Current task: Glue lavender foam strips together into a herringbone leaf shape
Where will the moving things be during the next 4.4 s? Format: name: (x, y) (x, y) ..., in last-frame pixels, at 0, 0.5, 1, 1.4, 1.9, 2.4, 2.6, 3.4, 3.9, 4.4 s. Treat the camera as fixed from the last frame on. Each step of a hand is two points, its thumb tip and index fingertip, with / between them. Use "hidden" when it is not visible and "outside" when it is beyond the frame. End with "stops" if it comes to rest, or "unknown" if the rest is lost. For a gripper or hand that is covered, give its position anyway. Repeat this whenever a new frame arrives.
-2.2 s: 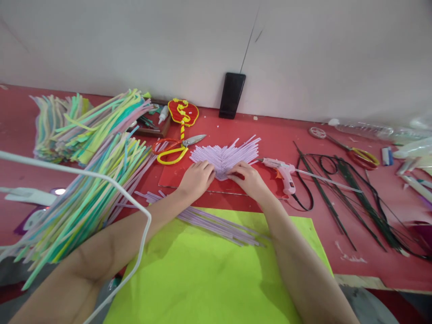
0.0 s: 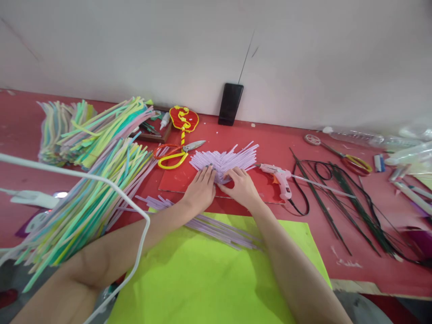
right hand: (220, 184)/(224, 180) (227, 178)/(225, 177) (232, 157)/(223, 153) (231, 159)/(221, 154) (231, 159)/(221, 154) (232, 158)/(223, 154) (231, 159)/(222, 154) (232, 159)/(224, 154) (234, 161)/(225, 155) (235, 161)/(228, 154)

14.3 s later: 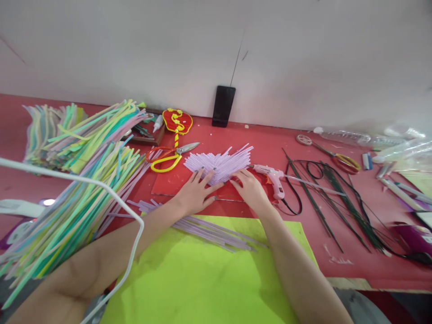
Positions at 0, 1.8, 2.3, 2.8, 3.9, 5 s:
left hand: (214, 197)/(223, 183) (215, 200)/(224, 186) (216, 200)/(223, 184) (217, 201)/(222, 184) (208, 184)/(213, 181) (201, 181)/(212, 173)
right hand: (233, 180)/(229, 179) (268, 176)/(275, 181) (268, 176)/(275, 181) (273, 173)/(279, 175) (221, 181)/(220, 180) (215, 185)/(219, 180)

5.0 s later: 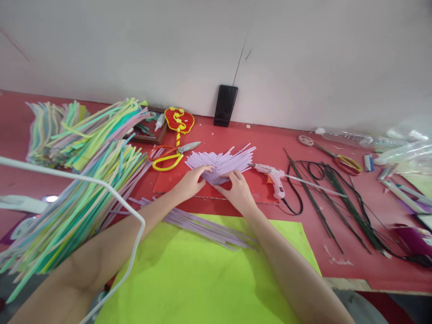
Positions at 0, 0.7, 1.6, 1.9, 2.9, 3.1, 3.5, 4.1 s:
pink hot glue gun: (274, 176) (274, 176) (274, 176) (274, 176) (275, 174) (285, 168) (267, 169) (248, 175)
left hand: (203, 180)/(213, 172) (203, 180)/(213, 172) (206, 185)/(215, 182) (207, 185)/(216, 184) (207, 185)/(217, 188) (207, 185)/(218, 186) (208, 185)/(218, 185) (208, 185)/(217, 182)
right hand: (216, 184)/(220, 179) (216, 184)/(221, 179) (217, 184)/(220, 179) (227, 177)/(222, 182) (272, 176)/(274, 181) (284, 172)/(288, 174) (258, 177)/(268, 175) (246, 187)/(253, 179)

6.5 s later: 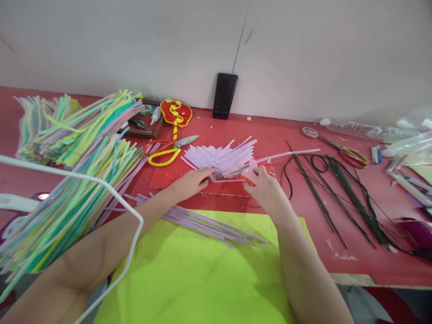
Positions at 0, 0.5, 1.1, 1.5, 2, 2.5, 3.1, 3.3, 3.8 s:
pink hot glue gun: (249, 171) (249, 171) (252, 171) (255, 170) (255, 171) (257, 171) (261, 170) (263, 169) (266, 169)
right hand: (249, 184)/(252, 174) (248, 184)/(250, 174) (252, 185)/(254, 176) (255, 184)/(258, 175) (254, 184)/(257, 175) (256, 184)/(259, 175) (260, 183)/(264, 174) (261, 182)/(265, 172) (263, 181)/(269, 173)

